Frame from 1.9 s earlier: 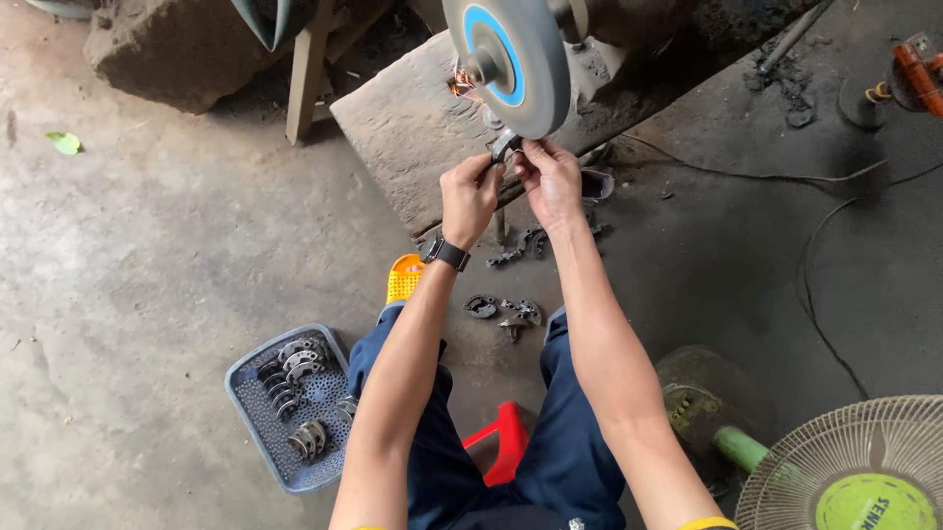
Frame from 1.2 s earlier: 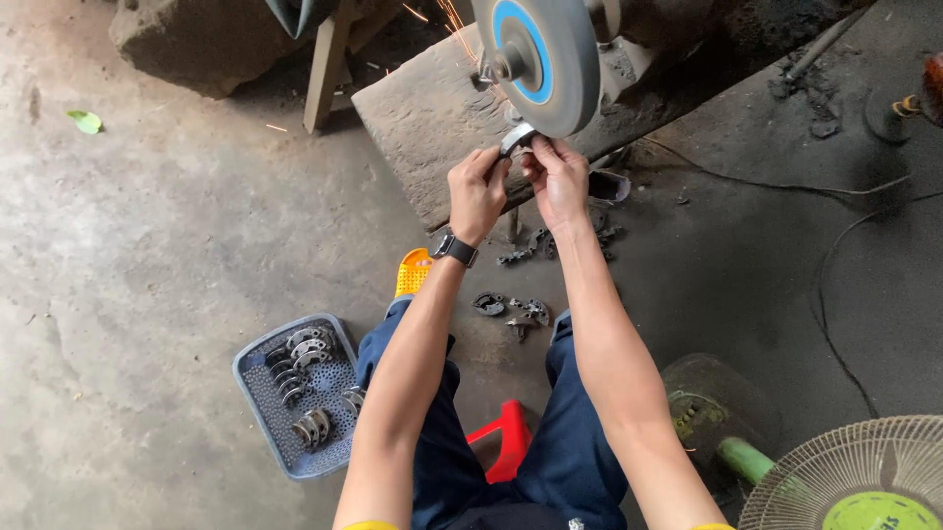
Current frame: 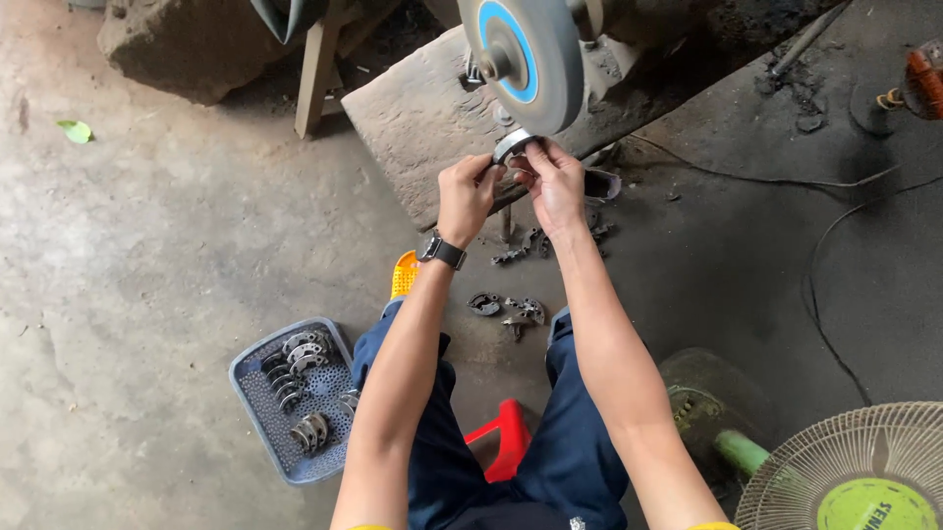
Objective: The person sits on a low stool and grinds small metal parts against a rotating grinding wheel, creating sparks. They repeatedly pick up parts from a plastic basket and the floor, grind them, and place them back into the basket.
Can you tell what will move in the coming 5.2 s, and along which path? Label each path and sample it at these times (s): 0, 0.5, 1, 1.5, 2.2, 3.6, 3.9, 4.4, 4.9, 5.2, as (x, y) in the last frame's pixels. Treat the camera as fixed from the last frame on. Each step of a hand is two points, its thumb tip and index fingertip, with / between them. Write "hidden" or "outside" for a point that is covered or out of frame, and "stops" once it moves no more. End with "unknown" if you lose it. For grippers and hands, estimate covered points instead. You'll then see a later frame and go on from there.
curved metal brake shoe with shiny rim: (511, 143) (504, 138) (509, 142) (503, 141) (495, 134) (495, 136) (493, 140) (497, 136) stops
left hand: (499, 166)/(498, 166) (491, 162)/(494, 167) (501, 157)/(500, 162) (488, 165)/(487, 173) (480, 157)/(481, 163) (482, 157)/(487, 164) (473, 163)/(477, 165) (481, 161)/(483, 172) (489, 154)/(488, 164) (491, 154)/(491, 157)
right hand: (530, 142)/(526, 139) (522, 140)/(517, 137) (534, 140)/(527, 138) (519, 142)/(514, 139) (509, 137)/(504, 136) (516, 136)/(511, 137) (508, 142)/(502, 142) (515, 139)/(510, 138) (522, 137)/(517, 137) (528, 138)/(522, 137)

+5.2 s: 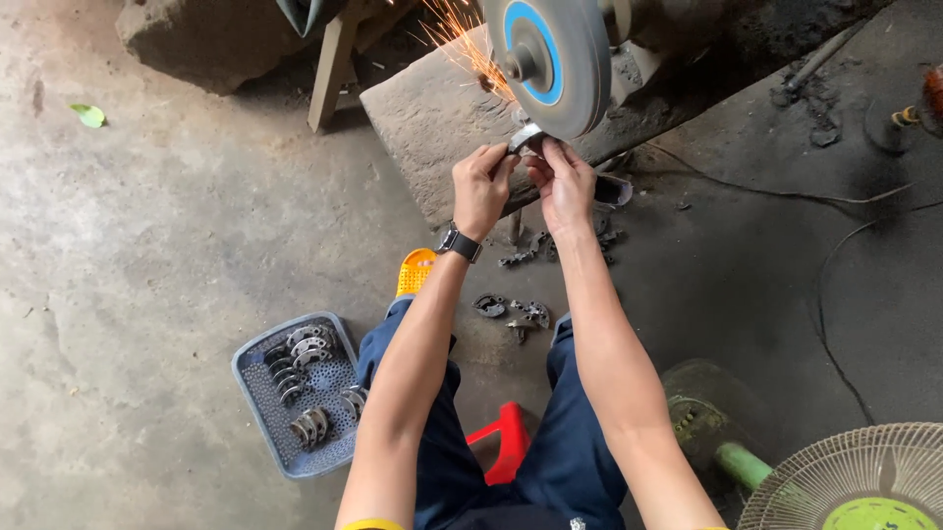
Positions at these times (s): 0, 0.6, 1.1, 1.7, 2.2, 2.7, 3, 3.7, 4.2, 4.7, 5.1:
curved metal brake shoe with shiny rim: (525, 135) (535, 139) (536, 142) (547, 140) (530, 147) (549, 142) (553, 139) (541, 140) (552, 142) (542, 140) (570, 142)
left hand: (513, 154)/(512, 157) (520, 154)/(518, 154) (528, 154)/(528, 160) (539, 147)/(538, 151) (507, 166)/(503, 160) (539, 151)/(541, 161) (545, 142)/(547, 150) (524, 152)/(528, 147) (535, 146)/(541, 152) (527, 144)/(534, 156) (557, 141)/(562, 155)
right hand: (549, 139)/(543, 139) (553, 142)/(550, 142) (561, 137)/(555, 137) (573, 134)/(568, 135) (539, 152)/(538, 151) (575, 135)/(571, 137) (580, 130)/(575, 129) (567, 140)/(561, 139) (574, 134)/(569, 136) (566, 137)/(561, 138) (595, 133)/(589, 136)

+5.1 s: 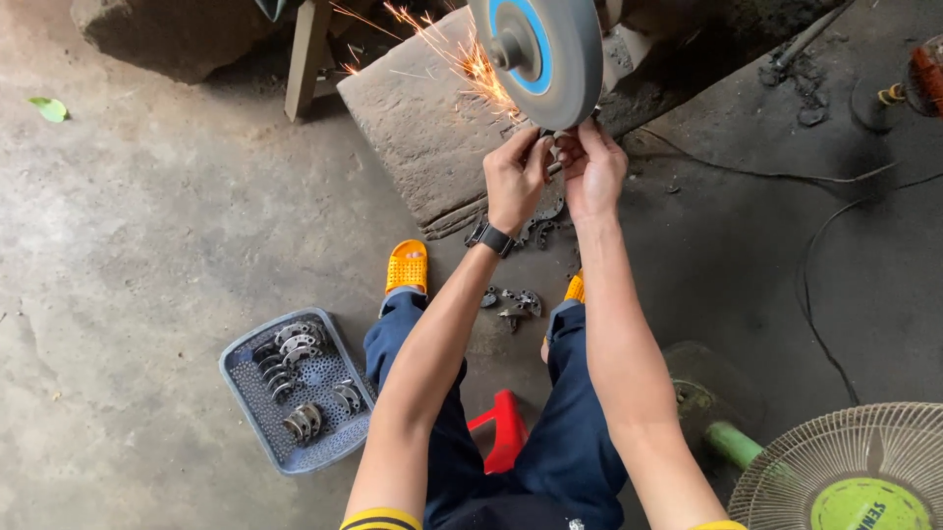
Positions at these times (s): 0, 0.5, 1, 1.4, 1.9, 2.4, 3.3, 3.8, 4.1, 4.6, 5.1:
curved metal brake shoe with shiny rim: (557, 131) (520, 135) (518, 130) (540, 129) (505, 138) (518, 123) (518, 124) (511, 134) (508, 124) (489, 124) (502, 122)
left hand: (543, 131)/(549, 145) (494, 151)/(496, 151) (501, 147)/(509, 149) (531, 135)/(534, 142) (479, 155)/(482, 159) (504, 131)/(507, 138) (506, 131)/(508, 140) (488, 159)/(490, 154) (493, 152)/(495, 165) (472, 154)/(473, 169) (484, 150)/(487, 157)
right hand: (582, 120)/(576, 123) (531, 139)/(527, 137) (540, 126)/(536, 127) (567, 120)/(566, 123) (517, 142)/(513, 140) (540, 129)/(532, 128) (542, 125)/(536, 125) (523, 137)/(518, 134) (524, 126)/(520, 125) (502, 126)/(497, 125) (518, 125)/(514, 124)

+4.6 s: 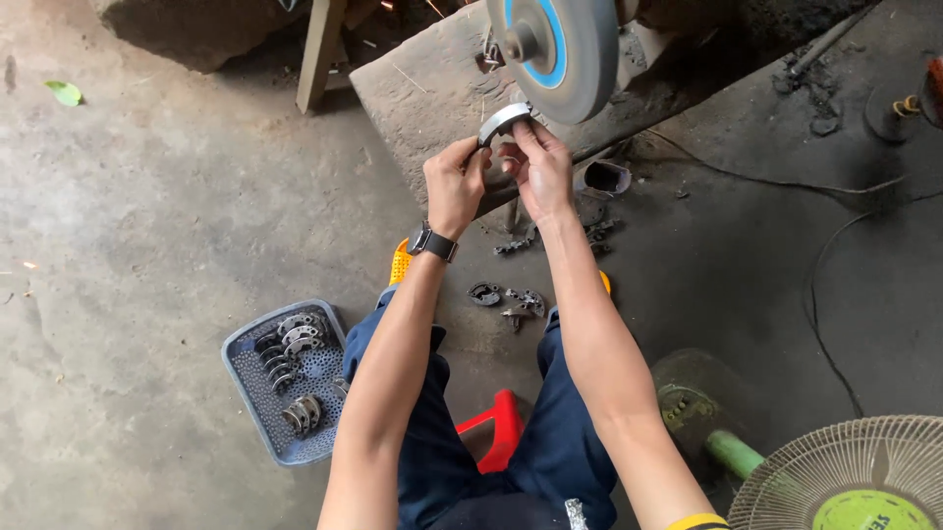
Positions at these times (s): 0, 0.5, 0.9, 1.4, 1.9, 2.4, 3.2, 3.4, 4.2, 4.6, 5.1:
curved metal brake shoe with shiny rim: (504, 119) (517, 118) (508, 120) (546, 135) (567, 127) (530, 131) (550, 126) (541, 131) (329, 314) (266, 411) (267, 349)
left hand: (485, 149)/(486, 163) (498, 145)/(501, 152) (486, 143)/(490, 146) (518, 151)/(520, 144) (542, 134)/(546, 139) (519, 158)/(525, 159) (535, 138)/(538, 131) (521, 152)/(524, 146) (355, 354)/(355, 348) (282, 409)/(279, 418) (277, 347)/(274, 354)
right hand: (517, 122)/(512, 121) (533, 122)/(529, 121) (526, 125)/(520, 124) (560, 143)/(554, 141) (581, 132)/(569, 137) (551, 126)/(542, 133) (568, 129)/(565, 128) (555, 131)/(551, 128) (568, 238)/(557, 233) (605, 265)/(601, 260) (640, 269)/(640, 264)

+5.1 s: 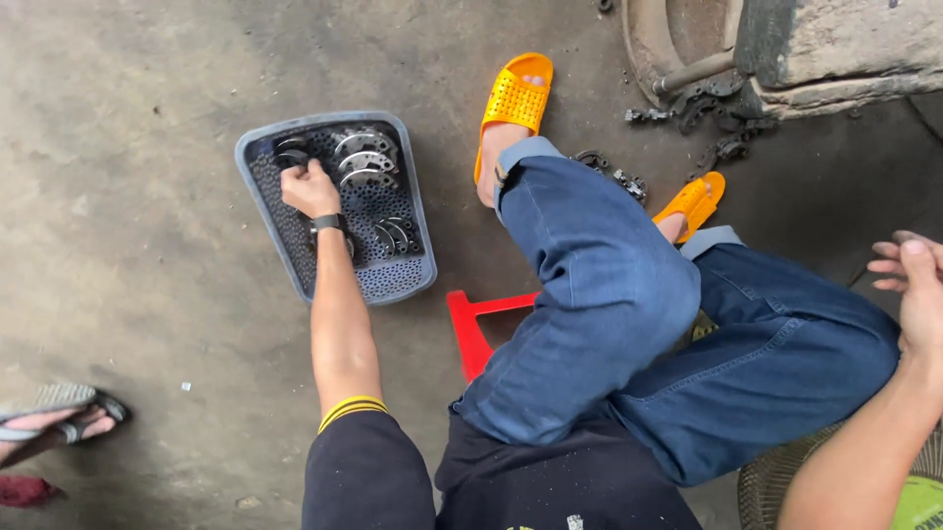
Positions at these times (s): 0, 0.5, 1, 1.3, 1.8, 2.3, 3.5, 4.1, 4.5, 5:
curved grey metal brake shoe: hidden hidden hidden outside (865, 269) (784, 204) (751, 187) stops
curved dark metal brake shoe: hidden hidden hidden hidden hidden hidden (772, 201) (856, 188) stops
curved grey metal brake shoe: (609, 202) (609, 202) (609, 202) (609, 202) (609, 202) (609, 202) (609, 202) (609, 202) (630, 197) (637, 189)
left hand: (311, 161)/(306, 170) (312, 163)/(316, 177) outside outside (932, 282)/(934, 244) (932, 289)/(932, 250) (900, 269)/(910, 230) (911, 276)/(915, 237) (905, 270)/(911, 229) (894, 266)/(903, 226)
right hand: (908, 242)/(895, 230) (913, 240)/(904, 230) outside (870, 191)/(859, 208) (661, 179)/(655, 180) (716, 184)/(718, 177) (650, 195)/(663, 196) (649, 212)/(637, 220) (665, 205)/(658, 203) (644, 204)/(658, 210)

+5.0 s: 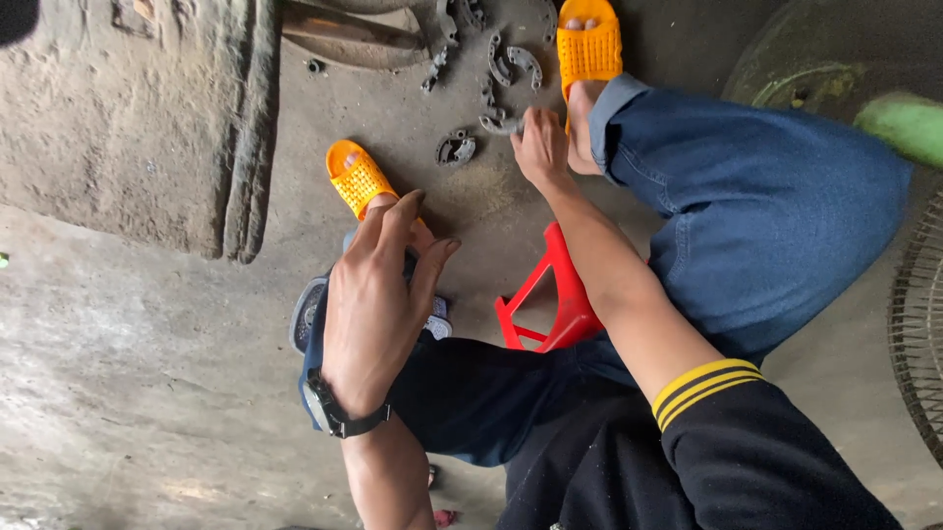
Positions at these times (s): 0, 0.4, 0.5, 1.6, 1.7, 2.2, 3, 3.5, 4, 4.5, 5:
worn curved metal brake shoe: hidden hidden hidden (506, 67) (504, 73) (465, 180) (187, 100) (443, 89) (497, 58) hidden hidden
dull curved metal brake shoe: hidden hidden hidden hidden hidden hidden hidden hidden outside outside (355, 158)
left hand: (450, 243)/(420, 198) (433, 243)/(409, 204) (432, 246)/(406, 204) (457, 248)/(436, 207) (455, 249)/(429, 212) (432, 244)/(400, 221) (190, 195)/(162, 167) (432, 213)/(389, 189) (459, 247)/(415, 168) (474, 226)/(447, 152) (328, 233)/(163, 179)
right hand: (514, 133)/(528, 125) (441, 158)/(437, 144) (441, 162)/(424, 149) (518, 52)/(523, 49) (506, 48)/(535, 35) (463, 195)/(474, 181) (235, 65)/(206, 32) (433, 54)/(450, 66) (505, 63)/(504, 56) (454, 38)/(467, 19) (395, 138)/(368, 94)

